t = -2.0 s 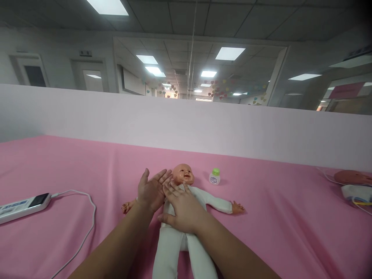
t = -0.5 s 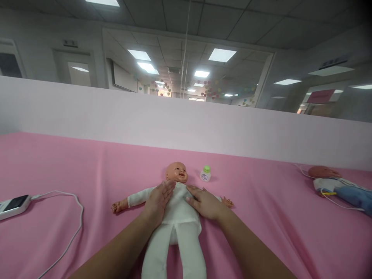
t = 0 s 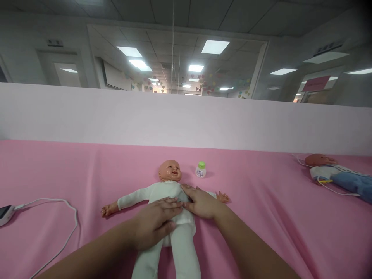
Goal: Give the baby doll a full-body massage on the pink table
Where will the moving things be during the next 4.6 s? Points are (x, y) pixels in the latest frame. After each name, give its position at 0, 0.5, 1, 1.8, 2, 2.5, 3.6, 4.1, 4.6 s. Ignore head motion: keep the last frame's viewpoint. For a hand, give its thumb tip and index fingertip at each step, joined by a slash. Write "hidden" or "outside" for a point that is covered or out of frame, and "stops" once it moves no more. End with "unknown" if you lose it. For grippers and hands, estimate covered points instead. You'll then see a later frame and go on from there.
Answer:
left hand: (177, 226)/(187, 210) (158, 191)/(161, 188) (160, 193)/(160, 189) (165, 234)/(180, 215) (171, 227)/(184, 212) (160, 194)/(159, 184) (161, 195)/(160, 185) (174, 229)/(186, 213) (169, 197)/(174, 187)
right hand: (183, 205)/(180, 185) (183, 204)/(179, 193) (162, 220)/(162, 196) (178, 202)/(180, 196) (178, 202)/(180, 194) (180, 202)/(180, 194) (178, 203)/(181, 197) (184, 203)/(180, 198) (184, 204)/(181, 197)

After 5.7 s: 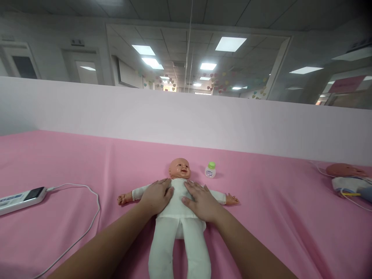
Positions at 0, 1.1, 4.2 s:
right hand: (181, 197)/(185, 182) (191, 199)/(192, 195) (223, 218)/(216, 206)

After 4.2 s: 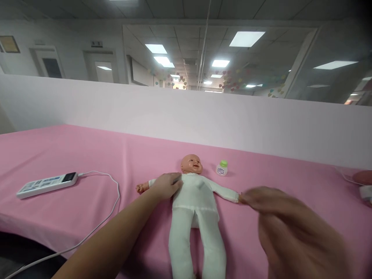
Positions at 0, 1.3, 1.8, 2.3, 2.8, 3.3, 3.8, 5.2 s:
baby doll in white outfit: (194, 204) (194, 201) (195, 200) (194, 201) (195, 201) (194, 201) (194, 199) (196, 194)
left hand: (181, 181)/(182, 175) (153, 170)/(150, 170) (155, 169)/(153, 168) (152, 170)/(151, 167) (155, 169)/(153, 170) (153, 169)/(154, 165) (157, 166)/(155, 167) (155, 165)/(153, 166)
right hand: (241, 206)/(234, 195) (241, 183)/(240, 178) (239, 183)/(239, 188) (241, 182)/(239, 184) (240, 188)/(239, 187) (238, 182)/(237, 185) (240, 189)/(237, 185) (232, 180)/(231, 181)

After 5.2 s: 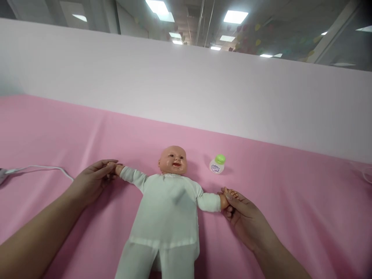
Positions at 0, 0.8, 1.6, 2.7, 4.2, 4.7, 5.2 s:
baby doll in white outfit: (166, 223) (166, 223) (166, 223) (166, 222) (168, 215) (166, 219) (166, 211)
left hand: (115, 165)/(116, 163) (114, 174)/(117, 168) (115, 171)/(116, 170) (112, 174)/(112, 173) (113, 175)/(115, 168) (117, 176)/(118, 173) (123, 164)/(121, 165)
right hand: (226, 193)/(223, 191) (233, 198)/(228, 189) (230, 195)/(227, 195) (233, 210)/(230, 201) (232, 197)/(232, 196) (220, 200)/(219, 197) (217, 185)/(218, 188)

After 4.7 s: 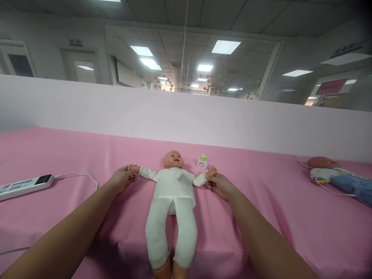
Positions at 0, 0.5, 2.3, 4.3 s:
right hand: (206, 176)/(205, 177) (204, 171)/(205, 174) (207, 174)/(212, 171) (194, 176)/(193, 166)

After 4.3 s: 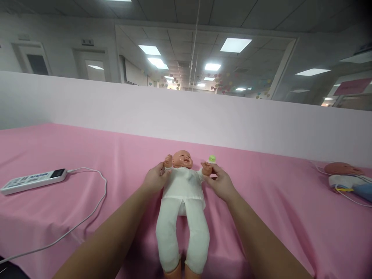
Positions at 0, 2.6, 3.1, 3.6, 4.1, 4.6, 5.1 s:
left hand: (170, 171)/(170, 168) (160, 165)/(159, 168) (153, 164)/(153, 165) (170, 174)/(171, 167) (172, 174)/(172, 168) (153, 166)/(152, 171) (169, 168)/(167, 165)
right hand: (205, 177)/(203, 165) (212, 169)/(212, 170) (213, 171)/(215, 170) (201, 182)/(198, 171) (201, 181)/(199, 172) (213, 175)/(215, 178) (206, 176)/(206, 166)

